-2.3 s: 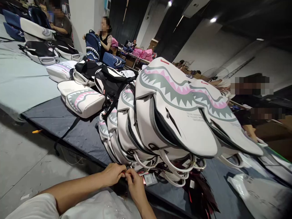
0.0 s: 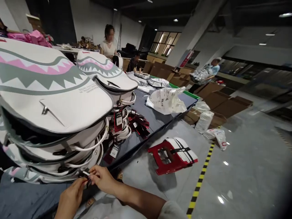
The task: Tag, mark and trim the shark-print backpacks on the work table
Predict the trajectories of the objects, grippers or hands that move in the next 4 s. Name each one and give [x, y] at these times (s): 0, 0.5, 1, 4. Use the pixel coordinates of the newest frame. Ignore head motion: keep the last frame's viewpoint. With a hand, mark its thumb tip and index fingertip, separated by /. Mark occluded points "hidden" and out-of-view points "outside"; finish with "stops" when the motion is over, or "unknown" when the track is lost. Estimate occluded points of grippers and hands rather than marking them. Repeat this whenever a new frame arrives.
left hand: [84, 183]/[87, 180] [127, 141]/[130, 141] [138, 123]/[139, 122] [122, 141]/[123, 140]
right hand: [93, 170]/[94, 165] [138, 120]/[137, 121] [133, 118]/[133, 117] [124, 140]/[121, 141]

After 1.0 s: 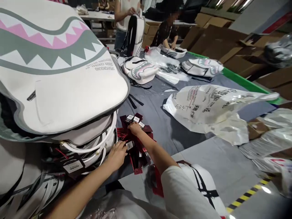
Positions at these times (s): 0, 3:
left hand: [124, 152]/[127, 148] outside
right hand: [128, 130]/[129, 129] outside/[49, 216]

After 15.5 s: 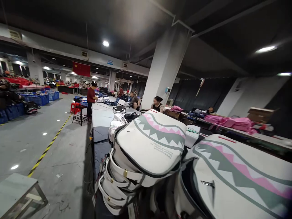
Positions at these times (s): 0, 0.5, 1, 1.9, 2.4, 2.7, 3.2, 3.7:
dark red hang tag with white label: hidden hidden hidden hidden hidden outside [95, 150] [97, 151]

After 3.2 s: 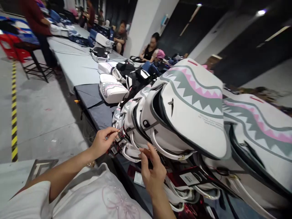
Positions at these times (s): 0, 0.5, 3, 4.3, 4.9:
left hand: [118, 133]/[120, 133] [131, 120]/[137, 123] unknown
right hand: [144, 154]/[148, 142] [145, 132]/[149, 127] unknown

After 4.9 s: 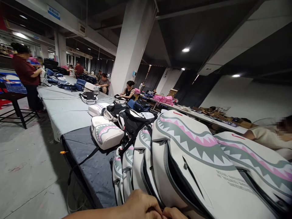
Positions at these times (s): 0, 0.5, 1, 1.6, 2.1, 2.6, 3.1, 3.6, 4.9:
left hand: outside/[161, 218] [157, 214]/outside outside outside [155, 215]/[160, 217] unknown

